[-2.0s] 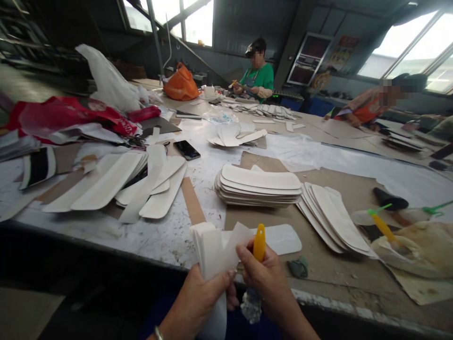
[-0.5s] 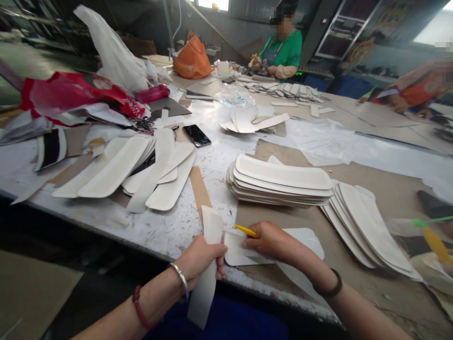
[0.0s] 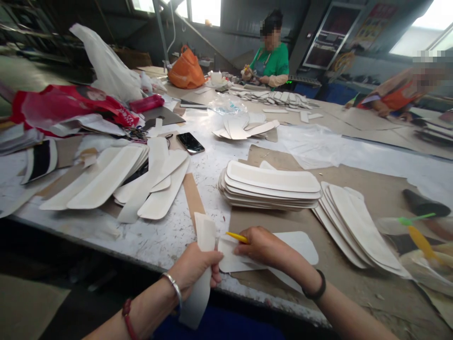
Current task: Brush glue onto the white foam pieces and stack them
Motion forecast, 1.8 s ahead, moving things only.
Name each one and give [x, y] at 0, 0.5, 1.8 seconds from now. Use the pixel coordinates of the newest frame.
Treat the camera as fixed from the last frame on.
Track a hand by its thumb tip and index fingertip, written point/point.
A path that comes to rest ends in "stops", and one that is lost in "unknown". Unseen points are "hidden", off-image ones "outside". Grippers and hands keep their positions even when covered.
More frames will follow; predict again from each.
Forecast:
yellow-handled glue brush: [244, 240] [280, 246] [333, 246]
left hand: [225, 255]/[220, 265] [226, 254]/[216, 273] [231, 255]/[219, 276]
right hand: [239, 251]/[243, 254] [273, 258]/[276, 260] [322, 244]/[322, 249]

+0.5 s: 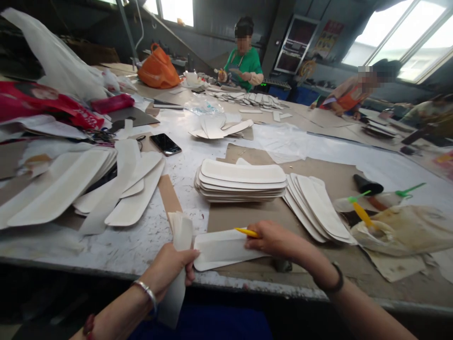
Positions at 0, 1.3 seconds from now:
bundle of thin white strips: [178, 263] [184, 253]
yellow-handled glue brush: [253, 234] [299, 227]
right hand: [248, 246]/[251, 247] [290, 227]/[291, 232]

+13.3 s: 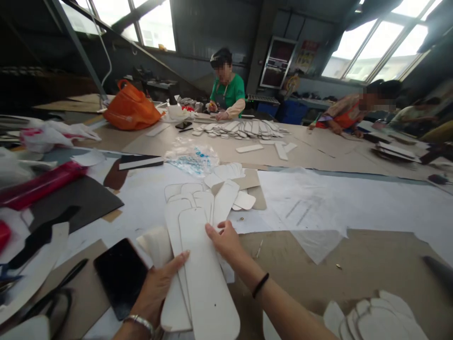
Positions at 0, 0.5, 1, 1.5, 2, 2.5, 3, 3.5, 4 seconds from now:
bundle of thin white strips: [156, 253] [161, 271] [173, 266] [170, 268] [130, 264] [149, 257] [181, 263] [184, 263] [184, 264]
large bunch of white foam pieces: [198, 264] [199, 268] [204, 259] [221, 241] [201, 246] [201, 247] [213, 267] [207, 266] [205, 267]
beige foam piece: [239, 182] [239, 182] [239, 182] [239, 182] [239, 182] [239, 182] [239, 182] [229, 184] [233, 174]
left hand: [190, 253]/[186, 244] [189, 270]/[191, 267] [199, 259]/[199, 251] [190, 253]/[192, 262] [153, 232]/[148, 242] [175, 240]/[168, 245] [188, 265]/[194, 256] [180, 262]/[193, 262] [179, 264]/[195, 261]
right hand: [207, 224]/[217, 226] [220, 218]/[219, 216] [207, 234]/[208, 243] [214, 236]/[219, 228] [221, 253]/[220, 235] [215, 261]/[217, 242] [212, 274]/[216, 262] [243, 183]/[238, 180] [248, 178]/[247, 178]

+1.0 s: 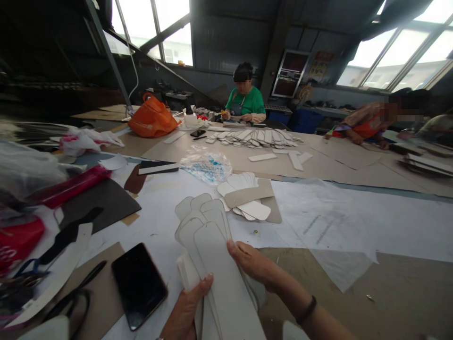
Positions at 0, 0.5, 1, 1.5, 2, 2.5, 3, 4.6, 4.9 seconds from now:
bundle of thin white strips: [188, 279] [185, 280] [147, 273] [164, 266] [194, 276] stops
large bunch of white foam pieces: [219, 274] [237, 256] [215, 259] [215, 260] [227, 284] [221, 282] [219, 283] [217, 277] [219, 279]
small bunch of white foam pieces: [244, 196] [244, 196] [244, 196] [244, 196] [244, 196] [244, 196] [244, 196] [240, 196] [225, 207]
left hand: [214, 274]/[213, 264] [206, 267]/[207, 276] [170, 240]/[164, 250] [190, 250]/[183, 255] [201, 279]/[208, 269] [194, 275]/[206, 276] [193, 276]/[209, 275] [198, 263]/[212, 260] [198, 263]/[211, 261]
right hand: [223, 248]/[223, 257] [231, 251]/[235, 241] [235, 269]/[233, 249] [229, 277]/[231, 256] [226, 291]/[230, 278] [258, 194]/[252, 190] [263, 189]/[262, 188] [238, 196]/[245, 194] [230, 213]/[233, 203]

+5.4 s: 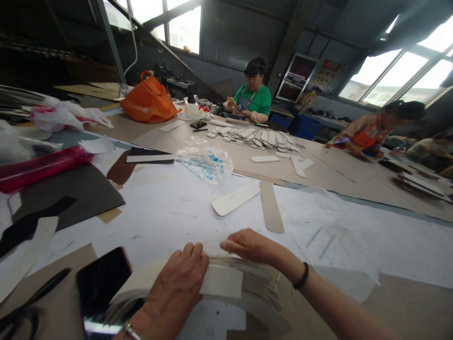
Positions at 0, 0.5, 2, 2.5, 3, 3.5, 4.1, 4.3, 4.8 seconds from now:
bundle of thin white strips: [184, 281] [176, 282] [177, 285] [177, 287] [143, 276] [141, 278] [164, 297] [166, 299] [160, 297]
large bunch of white foam pieces: [212, 288] [209, 288] [211, 285] [207, 288] [192, 284] [195, 282] [203, 295] [206, 296] [213, 285]
beige foam piece: [271, 207] [271, 207] [224, 213] [187, 263] hidden hidden hidden hidden hidden
single white foam piece: [236, 198] [240, 196] [226, 220] [196, 261] hidden hidden hidden hidden hidden
left hand: [195, 286]/[202, 259] [192, 293]/[203, 260] [191, 300]/[203, 262] [196, 292]/[199, 262] [160, 269]/[156, 262] [158, 237]/[165, 244] [194, 317]/[183, 283] [187, 312]/[186, 293] [188, 307]/[185, 292]
right hand: [221, 245]/[230, 249] [236, 210]/[232, 205] [234, 217]/[238, 212] [219, 278]/[218, 264] [232, 302]/[220, 257] [229, 299]/[224, 260] [225, 305]/[228, 278] [226, 320]/[229, 273] [275, 254]/[260, 257]

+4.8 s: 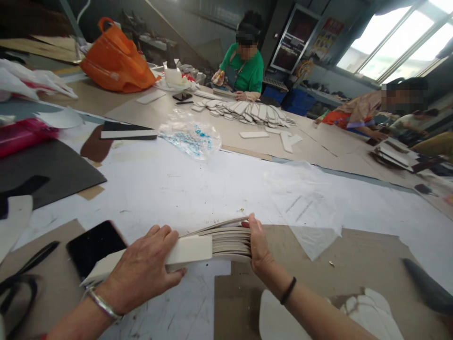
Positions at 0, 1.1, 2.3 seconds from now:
bundle of thin white strips: [152, 257] [160, 261] hidden
left hand: [179, 263]/[175, 252] [175, 275]/[157, 258] unknown
right hand: [257, 219]/[245, 222] [231, 257]/[232, 231] unknown

